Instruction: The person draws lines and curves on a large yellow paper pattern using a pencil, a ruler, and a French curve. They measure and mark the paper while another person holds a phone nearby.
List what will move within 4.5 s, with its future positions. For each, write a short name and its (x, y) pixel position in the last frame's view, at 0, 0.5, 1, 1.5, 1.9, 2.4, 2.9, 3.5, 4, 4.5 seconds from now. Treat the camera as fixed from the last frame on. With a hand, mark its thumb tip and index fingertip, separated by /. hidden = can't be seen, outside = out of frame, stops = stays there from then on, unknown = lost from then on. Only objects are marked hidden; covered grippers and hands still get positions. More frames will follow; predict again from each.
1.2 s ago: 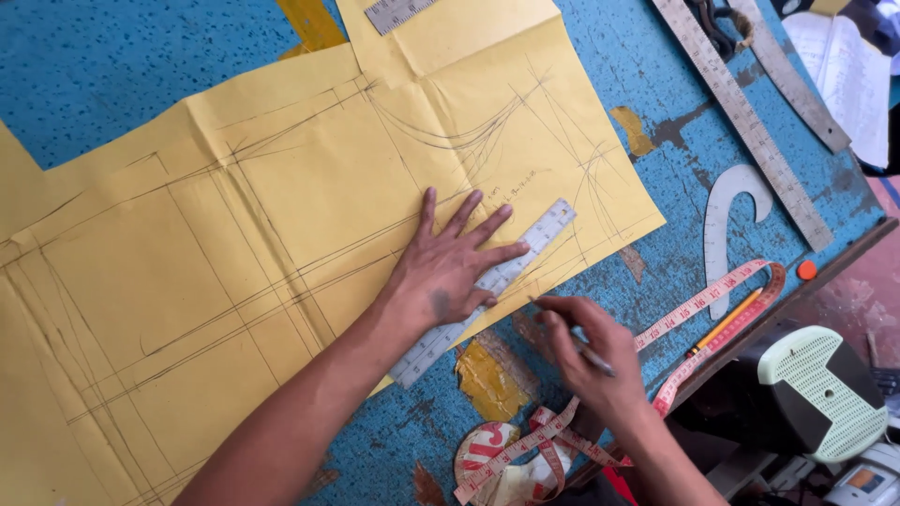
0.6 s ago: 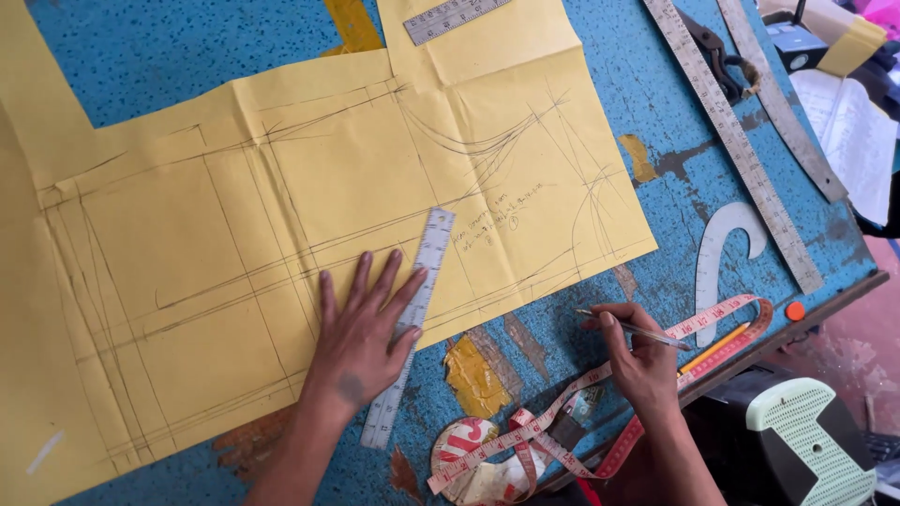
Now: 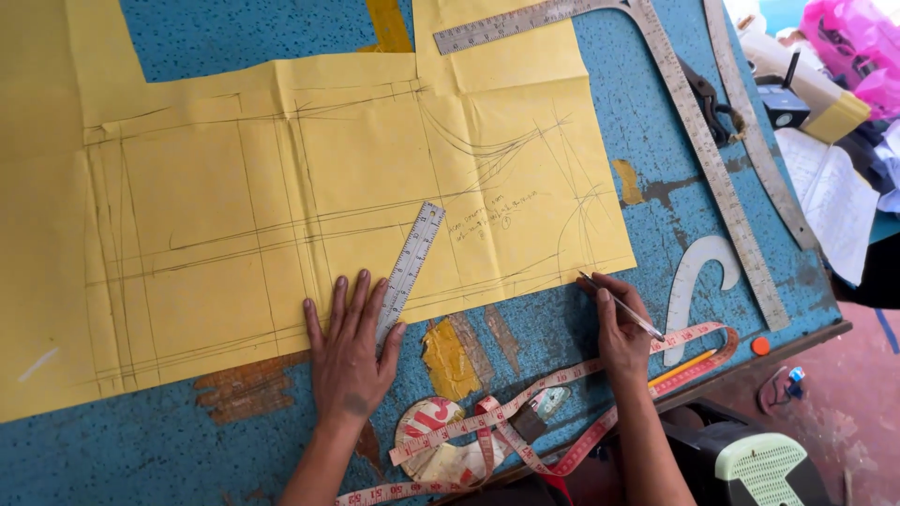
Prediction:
short steel ruler: (392, 306) (383, 310) (359, 359) (318, 369) (303, 371) (314, 387) (286, 403) (284, 410) (277, 417) (278, 402)
silver pen: (622, 305) (619, 299) (581, 328) (577, 361) stops
large metal L-square ruler: (690, 112) (690, 112) (690, 112) (690, 112) (690, 112) (690, 112) (690, 112) (732, 70) (755, 7) (756, 42)
left hand: (404, 328)/(383, 280) (394, 329)/(366, 312) (369, 367)/(343, 362) (332, 361)/(283, 359) (319, 353)/(269, 345) (321, 374)/(277, 365) (299, 394)/(256, 387) (297, 397)/(256, 393) (288, 406)/(255, 401) (287, 388)/(251, 381)
right hand: (603, 291)/(594, 279) (594, 308)/(588, 322) (586, 346)/(603, 334) (596, 312)/(590, 275) (608, 299)/(598, 268) (618, 301)/(608, 266) (745, 243)/(775, 229) (737, 218)/(756, 205) (751, 146)/(772, 137) (754, 179)/(763, 165)

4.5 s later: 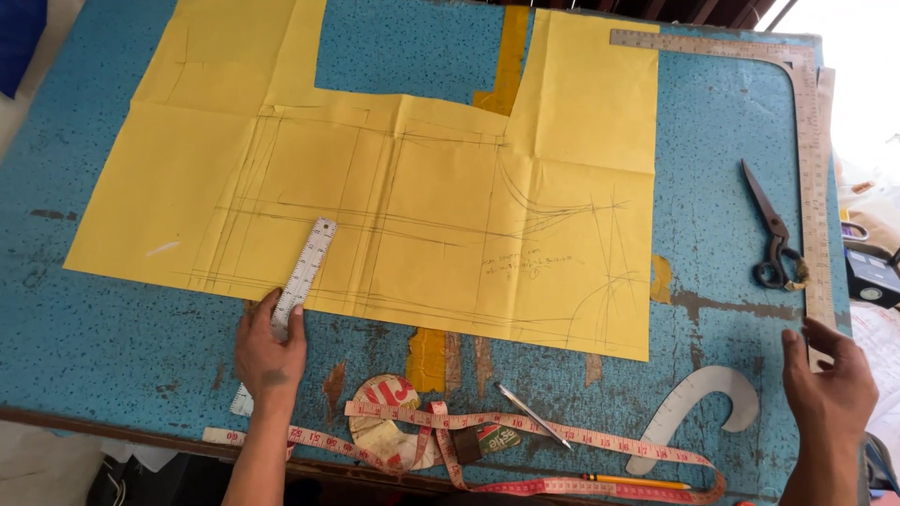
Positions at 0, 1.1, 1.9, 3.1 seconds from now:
short steel ruler: (285, 315) (263, 302) (340, 351) (343, 338)
silver pen: (533, 416) (533, 416) (529, 414) outside
left hand: (296, 308)/(277, 290) (275, 294)/(259, 272) (341, 351)/(344, 342) (336, 335)/(335, 334)
right hand: (791, 331)/(810, 323) (597, 393)/(611, 359) (531, 440)/(550, 432) outside

